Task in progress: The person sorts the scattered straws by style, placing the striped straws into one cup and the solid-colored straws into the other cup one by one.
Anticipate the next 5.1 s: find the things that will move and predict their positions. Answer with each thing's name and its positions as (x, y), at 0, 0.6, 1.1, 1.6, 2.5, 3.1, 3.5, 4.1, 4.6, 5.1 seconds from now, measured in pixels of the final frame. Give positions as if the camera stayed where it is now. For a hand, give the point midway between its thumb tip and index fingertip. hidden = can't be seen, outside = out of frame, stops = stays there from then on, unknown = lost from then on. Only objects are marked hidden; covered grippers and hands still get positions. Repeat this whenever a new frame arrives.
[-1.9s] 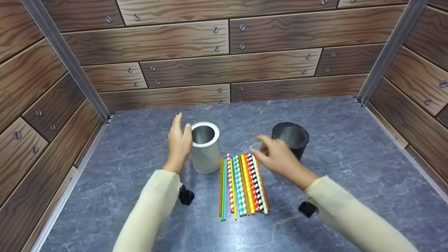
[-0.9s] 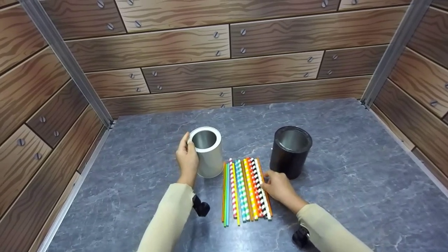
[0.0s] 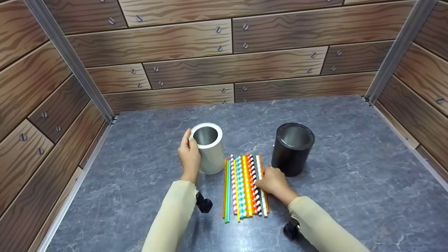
white straw with pale green pattern: (261, 185) (263, 184) (258, 172) (252, 148) (229, 101) (222, 107) (221, 112) (217, 120) (214, 123) (211, 127)
right hand: (265, 182) (266, 180) (261, 165) (257, 140) (239, 102) (234, 108) (232, 112) (227, 123) (221, 130) (219, 135)

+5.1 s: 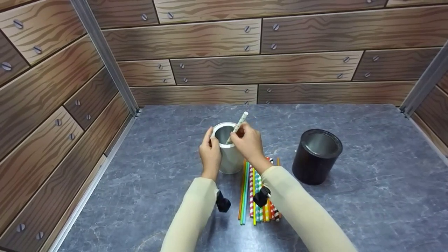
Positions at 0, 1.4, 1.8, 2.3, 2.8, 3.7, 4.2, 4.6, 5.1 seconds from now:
black and white striped straw: (275, 214) (275, 214) (275, 214) (275, 214) (275, 214) (272, 189) (273, 190) (271, 187) (267, 184)
right hand: (240, 136) (243, 133) (256, 135) (270, 153) (275, 167) (275, 173) (274, 175) (275, 173) (271, 166)

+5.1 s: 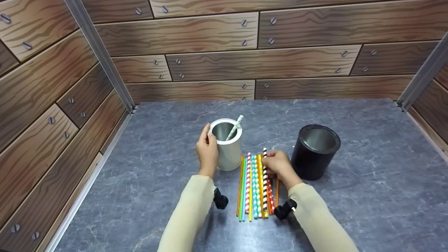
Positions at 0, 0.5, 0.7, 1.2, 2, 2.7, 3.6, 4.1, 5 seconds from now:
black and white striped straw: (265, 180) (261, 167) (260, 160) (259, 140) (259, 109) (246, 118) (238, 129) (236, 128) (234, 126)
right hand: (269, 162) (269, 148) (270, 141) (272, 123) (279, 98) (262, 113) (247, 130) (245, 131) (254, 130)

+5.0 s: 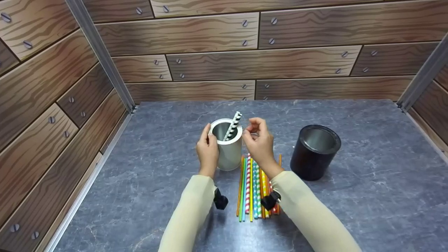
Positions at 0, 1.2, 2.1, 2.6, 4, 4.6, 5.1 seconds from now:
red straw with white pattern: (271, 187) (271, 187) (271, 184) (271, 183) (264, 161) (265, 137) (261, 115)
right hand: (254, 130) (271, 146) (274, 163) (274, 165) (272, 140) (279, 116) (282, 100)

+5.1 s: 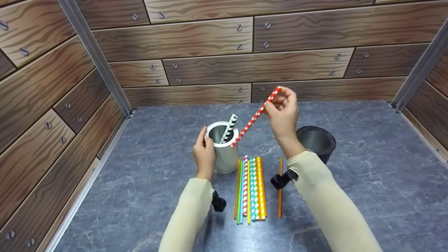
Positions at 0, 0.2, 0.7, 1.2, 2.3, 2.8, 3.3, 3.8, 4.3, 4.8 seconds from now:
red straw with white pattern: (255, 117) (253, 112) (244, 118) (239, 127) (232, 134) (232, 130) stops
right hand: (276, 102) (276, 99) (265, 110) (253, 122) (245, 132) (252, 134) (262, 149) (266, 163) (264, 168) (265, 169)

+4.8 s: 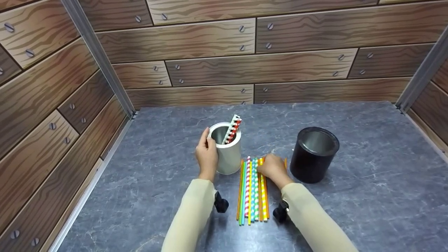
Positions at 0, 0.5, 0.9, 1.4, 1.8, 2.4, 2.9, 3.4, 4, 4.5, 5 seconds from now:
yellow and white striped straw: (263, 189) (267, 190) (267, 188) (265, 184) (263, 176) (257, 155) (255, 136) (255, 123) (246, 128) (237, 134) (234, 136)
right hand: (268, 171) (266, 170) (270, 169) (267, 163) (269, 153) (270, 134) (277, 119) (282, 113) (266, 123) (250, 133) (246, 136)

